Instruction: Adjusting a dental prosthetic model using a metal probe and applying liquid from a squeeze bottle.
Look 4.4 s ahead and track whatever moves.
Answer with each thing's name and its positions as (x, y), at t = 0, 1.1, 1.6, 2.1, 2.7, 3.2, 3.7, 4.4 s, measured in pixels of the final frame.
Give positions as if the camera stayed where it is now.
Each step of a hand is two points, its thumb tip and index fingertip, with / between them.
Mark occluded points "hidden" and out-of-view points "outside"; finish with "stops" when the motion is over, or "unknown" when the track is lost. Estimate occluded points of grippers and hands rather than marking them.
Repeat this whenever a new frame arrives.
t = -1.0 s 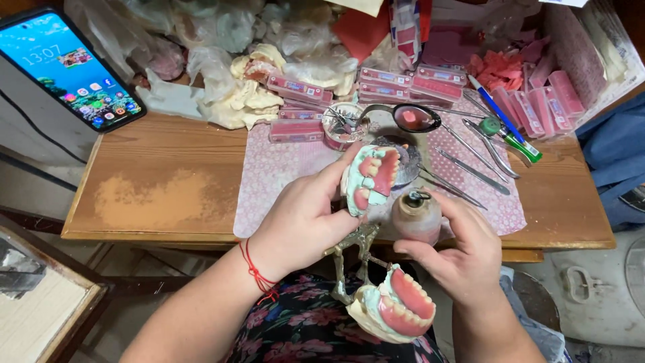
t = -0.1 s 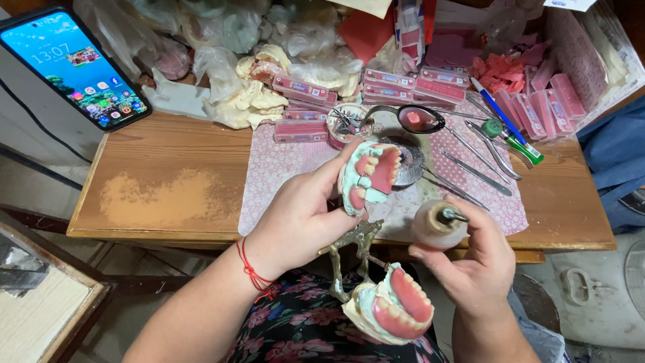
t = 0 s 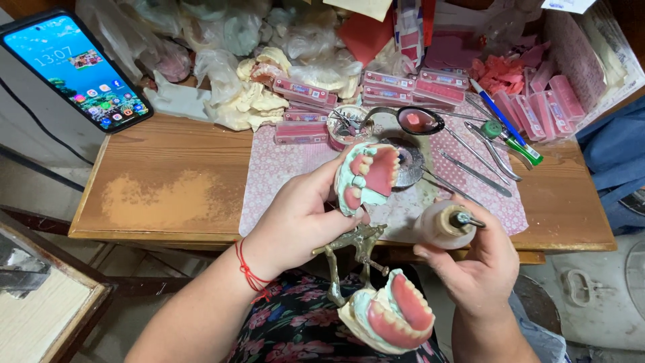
dental model with dentures on a hinged metal articulator: (373, 245) (371, 251) (384, 248) (364, 252) (339, 232) (321, 240) (325, 222) (326, 211)
translucent squeeze bottle with metal nozzle: (446, 225) (546, 203) (580, 198) (573, 196) (569, 200) stops
left hand: (366, 219)/(372, 152) (361, 223)/(364, 200) (369, 219)/(363, 158) (366, 231)/(374, 170) (322, 202)/(314, 149) (298, 205)/(327, 193) (308, 277)/(316, 172) (322, 268)/(308, 177)
right hand: (417, 247)/(458, 200) (520, 212)/(564, 196) (561, 201)/(590, 190) (570, 199)/(589, 193) (385, 327)/(366, 236) (344, 277)/(332, 212) (338, 266)/(343, 197) (354, 241)/(333, 210)

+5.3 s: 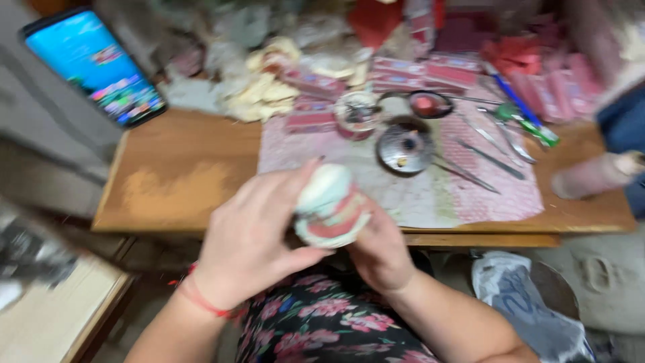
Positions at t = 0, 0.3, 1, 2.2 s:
dental model with dentures on a hinged metal articulator: (330, 207) (258, 185) (221, 156) (233, 154)
left hand: (328, 245)/(311, 166) (276, 226)/(232, 151) (234, 187)/(192, 139) (237, 184)/(226, 147)
right hand: (352, 227)/(334, 200) (399, 209)/(395, 194) (495, 97)/(519, 103) (498, 182)/(505, 169)

